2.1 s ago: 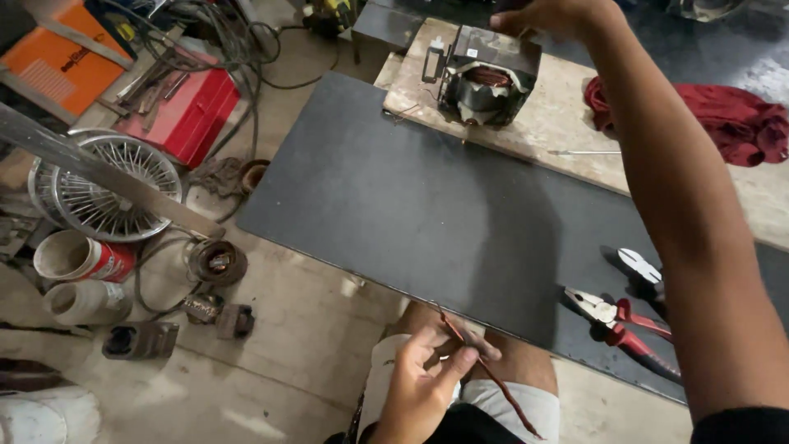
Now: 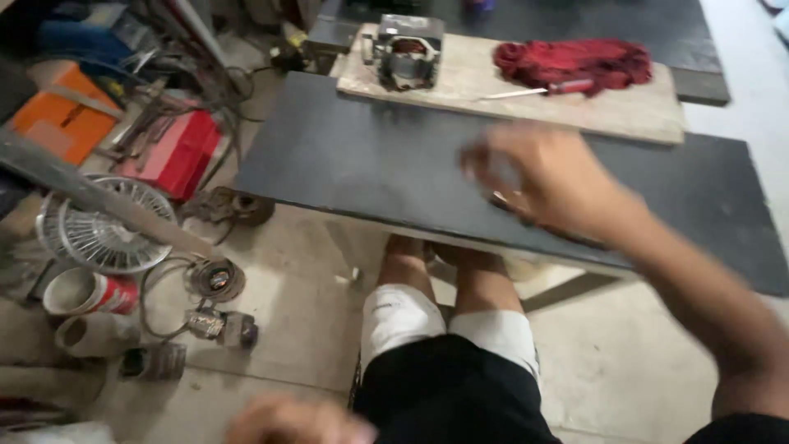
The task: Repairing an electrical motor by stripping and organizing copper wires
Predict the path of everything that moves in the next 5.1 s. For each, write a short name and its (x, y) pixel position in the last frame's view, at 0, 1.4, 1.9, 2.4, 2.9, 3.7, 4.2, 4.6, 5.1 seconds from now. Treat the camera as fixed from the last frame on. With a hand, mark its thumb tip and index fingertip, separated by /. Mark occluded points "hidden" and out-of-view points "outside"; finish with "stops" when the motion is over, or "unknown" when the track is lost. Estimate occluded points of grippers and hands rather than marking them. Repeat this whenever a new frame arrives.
left hand: (339, 432)/(352, 427) outside outside outside outside outside outside outside outside
right hand: (483, 171)/(473, 157) outside outside outside outside outside outside outside outside

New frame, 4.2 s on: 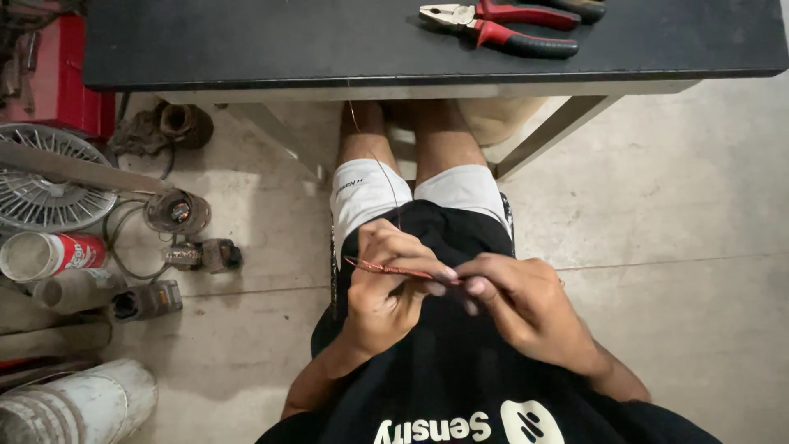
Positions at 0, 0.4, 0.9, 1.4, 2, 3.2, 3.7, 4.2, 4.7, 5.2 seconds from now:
twisted copper wire bundle: (454, 280) (448, 270) (451, 276) (452, 260) (449, 270) (450, 255) (453, 273) (463, 261) (478, 268) (452, 278)
left hand: (453, 280)/(453, 271) (445, 266)/(442, 262) (445, 267)/(448, 265) (442, 262)/(442, 251) (450, 274)/(448, 256) (434, 263)/(438, 246) (444, 276)/(450, 259) (444, 269)/(442, 257) (448, 265)/(447, 256) (446, 271)/(454, 259)
right hand: (467, 286)/(455, 284) (458, 286)/(462, 267) (458, 284)/(449, 278) (445, 275)/(450, 252) (457, 273)/(436, 277) (462, 269)/(454, 251) (466, 271)/(451, 298) (463, 277)/(458, 259) (466, 277)/(459, 260) (460, 265)/(456, 301)

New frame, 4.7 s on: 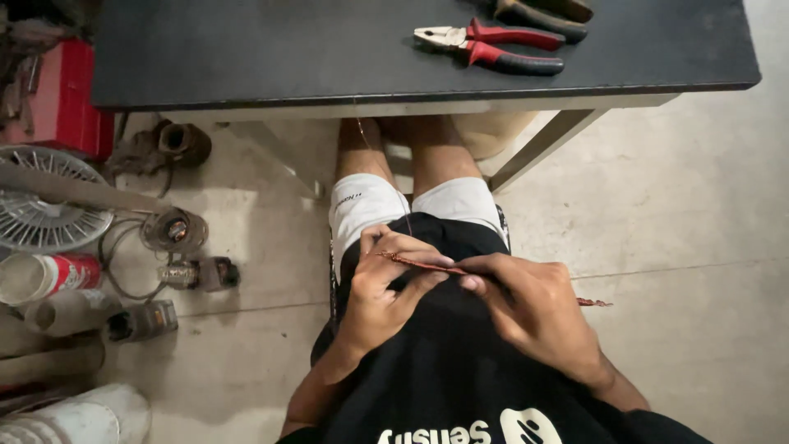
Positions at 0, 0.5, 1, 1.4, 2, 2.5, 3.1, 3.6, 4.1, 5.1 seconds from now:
twisted copper wire bundle: (478, 276) (453, 287) (450, 267) (446, 272) (451, 265) (443, 272) (449, 257) (447, 256) (449, 255) (436, 251)
left hand: (449, 274)/(448, 265) (447, 279)/(455, 267) (444, 268)/(440, 258) (439, 270)/(442, 256) (439, 257)/(440, 255) (436, 266)/(437, 255) (436, 258)/(438, 250) (431, 251)/(427, 245) (431, 251)/(431, 248) (414, 236)/(423, 243)
right hand: (466, 285)/(460, 269) (461, 274)/(457, 309) (444, 275)/(444, 260) (459, 274)/(435, 284) (444, 273)/(443, 258) (450, 280)/(436, 277) (452, 270)/(446, 253) (437, 275)/(436, 246) (461, 266)/(440, 249) (447, 255)/(432, 247)

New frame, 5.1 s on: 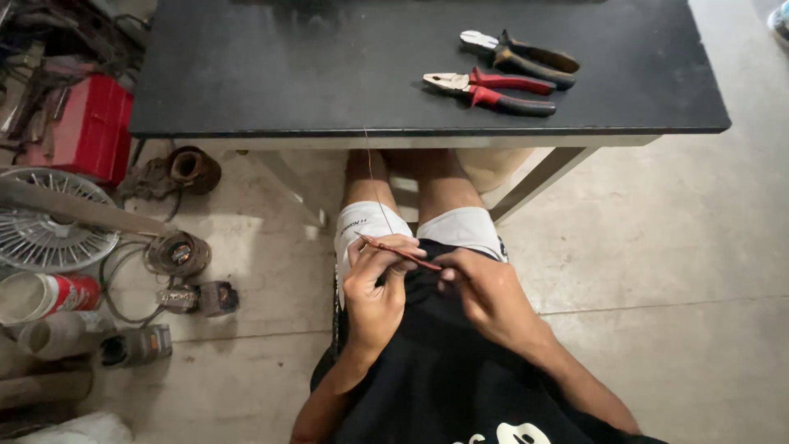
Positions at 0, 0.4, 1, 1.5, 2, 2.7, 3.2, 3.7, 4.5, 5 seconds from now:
twisted copper wire bundle: (438, 268) (437, 263) (433, 263) (440, 259) (450, 260) (446, 259) (445, 262) (440, 264) (426, 263) (421, 254)
left hand: (417, 253)/(426, 260) (412, 252)/(420, 255) (404, 251)/(412, 251) (410, 260)/(411, 253) (417, 271)/(412, 265) (416, 270)/(410, 261) (417, 272)/(407, 267) (400, 257)/(402, 258) (400, 254)/(399, 251) (389, 245)/(392, 246)
right hand: (447, 272)/(433, 265) (439, 270)/(439, 257) (436, 270)/(430, 253) (447, 259)/(447, 255) (458, 256)/(450, 256) (453, 257)/(444, 258) (453, 261)/(445, 260) (441, 263)/(439, 256) (436, 262)/(423, 267) (425, 261)/(422, 253)

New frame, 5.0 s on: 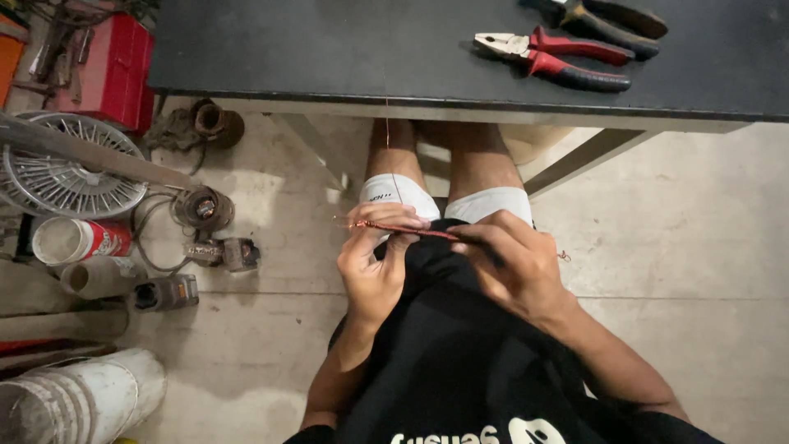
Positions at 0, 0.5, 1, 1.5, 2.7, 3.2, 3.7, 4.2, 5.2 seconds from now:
twisted copper wire bundle: (454, 238) (451, 212) (436, 190) (432, 191) (426, 173) (422, 189) (424, 181) (427, 193) (427, 196)
left hand: (421, 228)/(423, 229) (422, 203)/(419, 205) (402, 187)/(404, 181) (408, 178)/(406, 173) (404, 178)/(404, 173) (399, 181)/(403, 177) (401, 181)/(401, 174) (402, 184)/(408, 177) (409, 185)/(407, 177)
right hand: (456, 245)/(454, 236) (457, 223)/(450, 202) (450, 202)/(445, 190) (447, 198)/(432, 209) (430, 189)/(432, 172) (432, 192)/(426, 203) (426, 199)/(428, 181) (433, 198)/(431, 219) (431, 190)/(430, 217)

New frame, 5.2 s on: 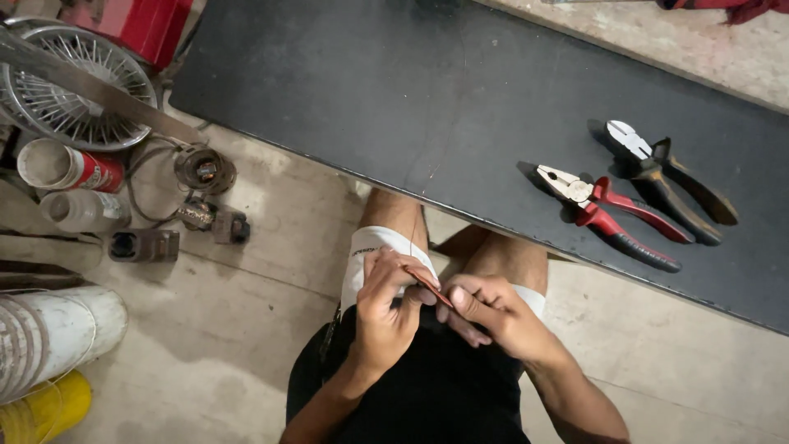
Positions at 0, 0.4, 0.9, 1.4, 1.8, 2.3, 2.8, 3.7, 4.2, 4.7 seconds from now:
twisted copper wire bundle: (446, 302) (448, 285) (446, 296) (448, 289) (448, 301) (450, 281) (446, 290) (452, 279) (460, 272) (455, 278)
left hand: (431, 285)/(433, 284) (434, 281)/(436, 268) (438, 287)/(439, 285) (431, 280)/(444, 269) (439, 286)/(441, 284) (436, 273)/(442, 263) (430, 273)/(439, 270) (434, 270)/(444, 267) (435, 265)/(442, 261) (440, 263)/(446, 259)
right hand: (452, 292)/(442, 316) (443, 299)/(450, 283) (452, 297)/(442, 303) (444, 301)/(448, 288) (454, 297)/(439, 311) (446, 290)/(451, 277) (456, 282)/(443, 297) (457, 278)/(443, 284) (448, 282)/(454, 266) (461, 273)/(442, 287)

